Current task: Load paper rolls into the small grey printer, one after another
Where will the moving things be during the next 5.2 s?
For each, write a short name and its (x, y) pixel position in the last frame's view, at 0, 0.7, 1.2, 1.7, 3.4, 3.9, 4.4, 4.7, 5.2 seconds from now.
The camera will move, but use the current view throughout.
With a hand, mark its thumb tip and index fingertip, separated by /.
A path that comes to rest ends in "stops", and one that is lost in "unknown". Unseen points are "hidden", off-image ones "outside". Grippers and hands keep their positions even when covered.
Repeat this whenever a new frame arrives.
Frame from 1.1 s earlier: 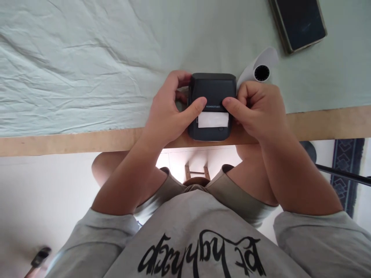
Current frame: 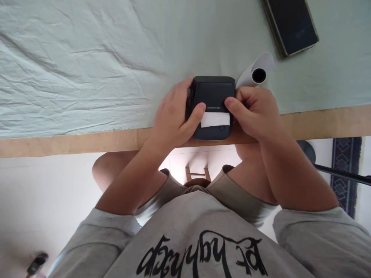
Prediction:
thick white paper roll with narrow core: hidden hidden hidden hidden (219, 102) (321, 66) (303, 73) stops
left hand: (203, 103)/(201, 84) (211, 145)/(196, 93) (209, 145)/(197, 95) (212, 145)/(200, 98) (213, 144)/(195, 100) (211, 143)/(194, 98) (209, 143)/(196, 97) stops
right hand: (218, 99)/(240, 115) (219, 108)/(241, 109) (217, 137)/(239, 112) (222, 132)/(241, 114) (220, 111)/(216, 91) (319, 49)/(314, 44) (283, 86)/(299, 65) (289, 92)/(307, 67) (246, 84)/(254, 81)

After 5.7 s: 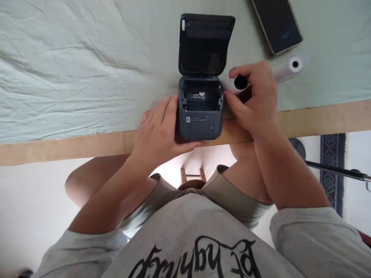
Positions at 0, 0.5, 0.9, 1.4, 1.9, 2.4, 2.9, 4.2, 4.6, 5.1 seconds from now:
thin white paper roll with wide black core: (235, 83) (231, 84) (231, 84) (232, 84) (218, 86) (203, 89) (198, 96) (202, 105) hidden hidden
left hand: (199, 144)/(184, 95) (199, 143)/(185, 96) (198, 143)/(182, 96) (199, 144)/(180, 97) (200, 143)/(179, 97) (201, 145)/(181, 98) (193, 122)/(181, 84) (193, 120)/(181, 67) (189, 105)/(186, 78) (190, 97)/(187, 77)
right hand: (229, 95)/(228, 80) (230, 100)/(221, 72) (226, 100)/(221, 73) (222, 100)/(231, 63) unknown

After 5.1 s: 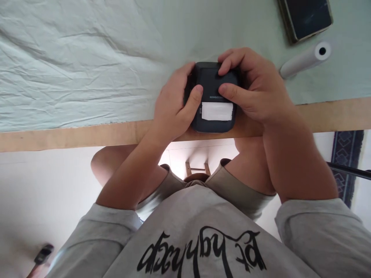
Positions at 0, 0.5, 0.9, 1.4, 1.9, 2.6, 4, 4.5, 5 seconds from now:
thin white paper roll with wide black core: hidden hidden hidden hidden hidden (217, 104) (217, 94) (278, 60) hidden
left hand: (207, 85)/(203, 64) (204, 89)/(203, 76) (210, 127)/(203, 83) (213, 140)/(200, 89) (215, 134)/(199, 92) (207, 108)/(200, 95) (200, 105)/(197, 98) (196, 103)/(198, 97) (198, 102)/(196, 92)
right hand: (216, 91)/(221, 80) (233, 80)/(222, 73) (236, 79)/(222, 74) (241, 70)/(228, 71) (236, 82)/(230, 67) (235, 97)/(240, 57) (218, 96)/(216, 81) (292, 49)/(277, 42) unknown

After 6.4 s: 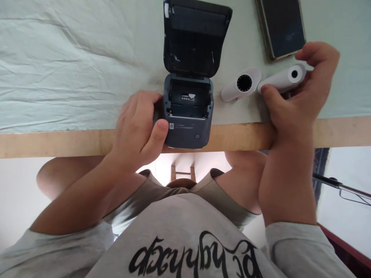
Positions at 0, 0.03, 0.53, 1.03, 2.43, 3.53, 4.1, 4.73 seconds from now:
small grey printer: (188, 110) (187, 110) (187, 111) (189, 112) (142, 100) (142, 100) (180, 116) (183, 116)
thick white paper roll with narrow core: (282, 81) (282, 81) (283, 83) hidden (156, 128) (168, 131) (195, 89) (199, 85)
left hand: (166, 124)/(168, 107) (165, 124)/(167, 107) (163, 125)/(169, 106) (175, 130)/(170, 107) (166, 162)/(186, 85) (171, 183)/(172, 89) (183, 121)/(175, 81) (186, 125)/(175, 77)
right hand: (267, 96)/(296, 52) (266, 96)/(296, 52) (260, 92)/(287, 63) unknown

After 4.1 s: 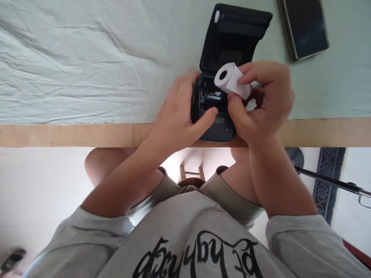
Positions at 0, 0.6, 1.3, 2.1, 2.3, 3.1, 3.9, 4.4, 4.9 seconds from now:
thick white paper roll with narrow core: (233, 82) (234, 79) (218, 93) (219, 102) (219, 105) hidden hidden hidden hidden
left hand: (216, 112)/(211, 76) (218, 117)/(210, 73) (216, 114)/(211, 77) (209, 113)/(209, 71) (210, 120)/(212, 73) (209, 121)/(211, 65) (213, 101)/(209, 73) (214, 108)/(205, 77) (211, 151)/(203, 94)
right hand: (228, 96)/(237, 86) (229, 93)/(236, 87) (230, 95)/(225, 98) (255, 83)/(252, 81) (251, 83)/(265, 44) (268, 83)/(257, 98) (223, 104)/(254, 125) (244, 87)/(241, 123) (236, 109)/(242, 117)

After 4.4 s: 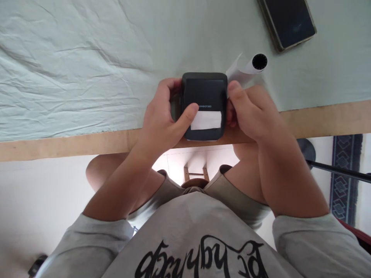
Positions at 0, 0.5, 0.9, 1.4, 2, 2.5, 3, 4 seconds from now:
left hand: (198, 108)/(187, 79) (204, 151)/(188, 96) (208, 146)/(185, 93) (209, 146)/(186, 96) (209, 143)/(190, 97) (207, 142)/(191, 97) (204, 142)/(190, 99) (194, 127)/(187, 97)
right hand: (225, 85)/(231, 120) (226, 107)/(231, 114) (231, 109)/(231, 112) (231, 110)/(231, 111) (229, 109)/(234, 112) (228, 109)/(234, 110) (228, 109)/(233, 110) (219, 109)/(240, 109)

